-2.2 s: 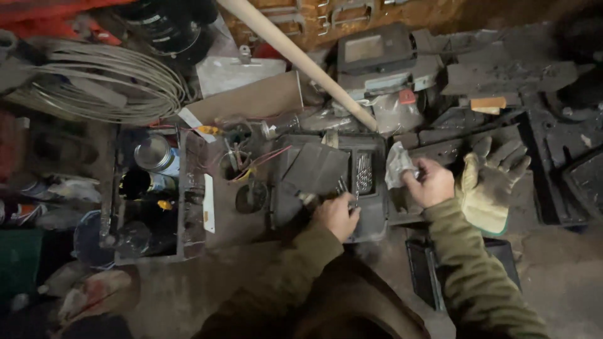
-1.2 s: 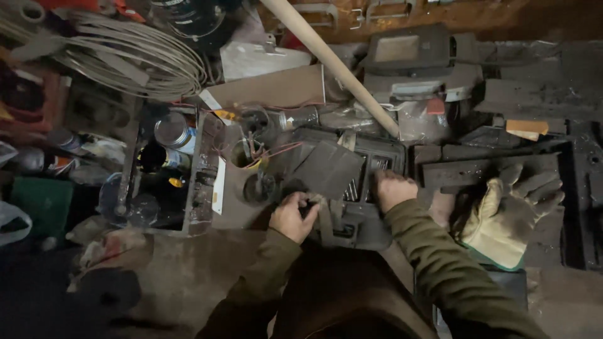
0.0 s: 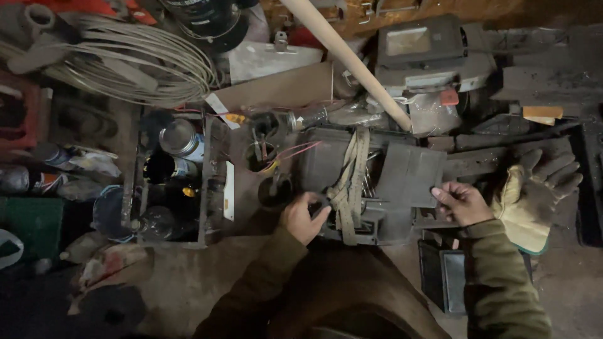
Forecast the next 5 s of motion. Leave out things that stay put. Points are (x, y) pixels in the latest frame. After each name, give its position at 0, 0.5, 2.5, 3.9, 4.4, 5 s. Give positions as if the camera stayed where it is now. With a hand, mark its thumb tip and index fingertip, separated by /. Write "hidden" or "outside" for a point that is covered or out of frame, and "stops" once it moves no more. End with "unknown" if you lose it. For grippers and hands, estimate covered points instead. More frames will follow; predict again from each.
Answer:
gray plastic compartment lid: (411, 175) (385, 176) hidden (417, 170) stops
gray plastic compartment lid: (325, 165) (325, 165) (325, 165) (322, 221) (317, 205) (302, 203)
knotted beige strap: (347, 193) (350, 186) hidden (374, 130) stops
left hand: (329, 208)/(318, 197) (351, 197)/(341, 185) (359, 209)/(350, 188) (307, 245)/(309, 233) (301, 232)/(305, 221) (291, 228)/(294, 218)
right hand: (433, 190)/(437, 199) (398, 185)/(414, 185) unknown

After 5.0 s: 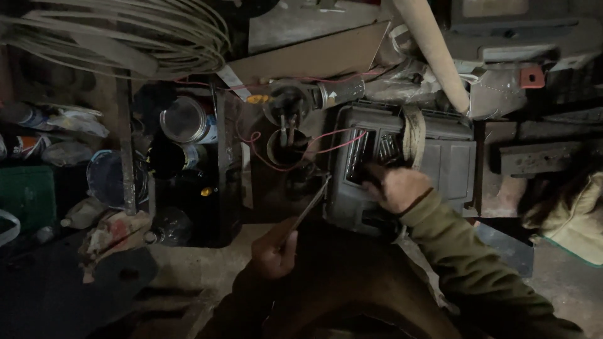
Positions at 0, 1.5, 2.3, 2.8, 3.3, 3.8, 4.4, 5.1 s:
gray plastic compartment lid: (306, 211) (312, 215) (357, 147) (345, 136) stops
steel drill bit: hidden hidden (452, 197) (426, 197) (402, 196) (438, 199) (487, 338) (571, 318)
left hand: (293, 232)/(296, 219) (301, 236)/(302, 220) (344, 173)/(363, 157) (326, 164)/(344, 146) (334, 168)/(350, 151) (353, 195)/(364, 171) outside/(478, 336) (570, 327)/(566, 318)
right hand: (367, 186)/(369, 168) (355, 149)/(369, 138) (451, 203)/(449, 191) (422, 195)/(456, 178) (388, 200)/(390, 190) (430, 199)/(433, 189) (534, 336)/(497, 302) outside

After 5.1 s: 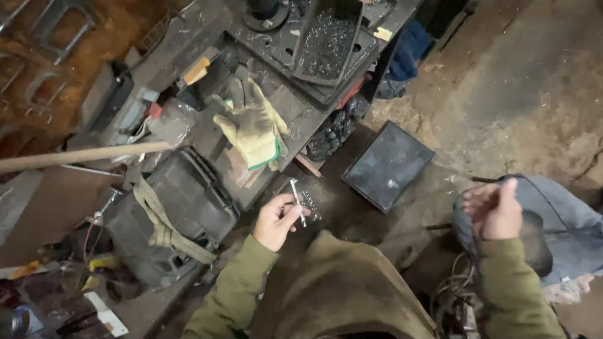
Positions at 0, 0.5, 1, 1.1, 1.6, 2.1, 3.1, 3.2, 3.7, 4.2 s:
steel drill bit: (298, 202) (304, 186) (306, 215) (308, 209) (285, 181) hidden hidden hidden hidden hidden
left hand: (298, 210)/(302, 204) (306, 191)/(305, 184) (307, 217)/(305, 211) (310, 210)/(310, 209) (288, 190)/(290, 187) unknown
right hand: (517, 181)/(482, 195) (468, 172)/(456, 187) (402, 183)/(409, 194) (382, 176)/(395, 182) (377, 132)/(385, 116) outside outside outside unknown

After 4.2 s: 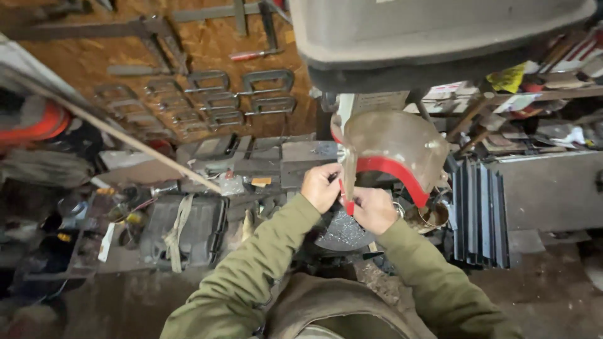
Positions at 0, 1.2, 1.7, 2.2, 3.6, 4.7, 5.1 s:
black drill chuck: hidden hidden (363, 175) (338, 169) (343, 161) (356, 146) (356, 146)
left hand: (344, 174)/(348, 171) (351, 170)/(349, 164) (354, 169)/(348, 167) (351, 166)/(352, 163) (357, 169)/(337, 132) (339, 202)/(340, 186) (343, 192)/(342, 217)
right hand: (345, 201)/(344, 197) (343, 208)/(354, 174) (349, 183)/(354, 167) (357, 192)/(354, 182) (357, 173)/(350, 154) (352, 218)/(358, 212) (356, 203)/(358, 210)

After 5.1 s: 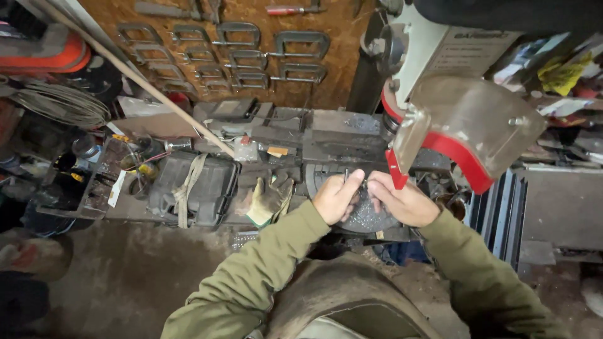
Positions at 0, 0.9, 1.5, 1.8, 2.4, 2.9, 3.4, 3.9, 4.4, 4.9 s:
metal chuck key: (347, 177) (361, 121) (359, 133) (365, 134) (355, 141) (352, 126) (355, 113) (344, 115) (344, 111) (347, 132)
black drill chuck: (390, 124) (383, 132) (385, 143) (389, 143) (385, 134) (376, 132) (374, 128) hidden hidden hidden
left hand: (359, 172)/(352, 199) (370, 115)/(369, 134) (370, 120)/(373, 126) (372, 124)/(368, 134) (368, 135)/(368, 158) (362, 118)/(364, 144) (368, 107)/(359, 140) (356, 111)/(360, 123) (352, 107)/(354, 118) (362, 134)/(362, 157)
right hand: (371, 187)/(371, 194) (383, 119)/(381, 103) (382, 136)/(384, 118) (390, 141)/(389, 127) (383, 123)/(381, 99) (375, 126)/(368, 108) (370, 114)/(377, 89) (372, 118)/(377, 94) (387, 130)/(385, 115) (381, 116)/(373, 107)

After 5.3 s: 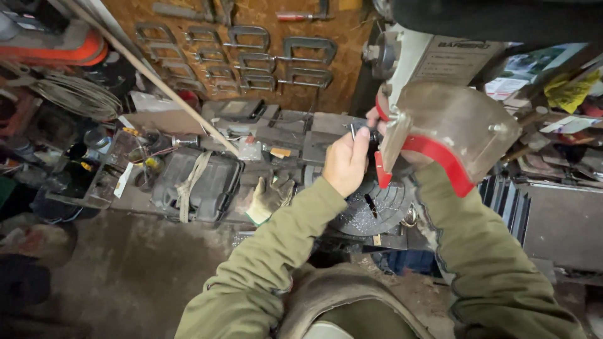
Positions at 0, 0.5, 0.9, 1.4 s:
metal chuck key: (353, 132) (353, 119) (350, 122) (319, 107)
black drill chuck: (374, 138) (371, 136) (371, 137) (393, 125)
left hand: (364, 132)/(370, 149) (365, 114)/(363, 142) (361, 116)/(360, 131) (329, 110)/(329, 130)
right hand: (380, 126)/(373, 110) (385, 113)/(381, 100) (389, 113)/(386, 104) (411, 143)/(404, 134)

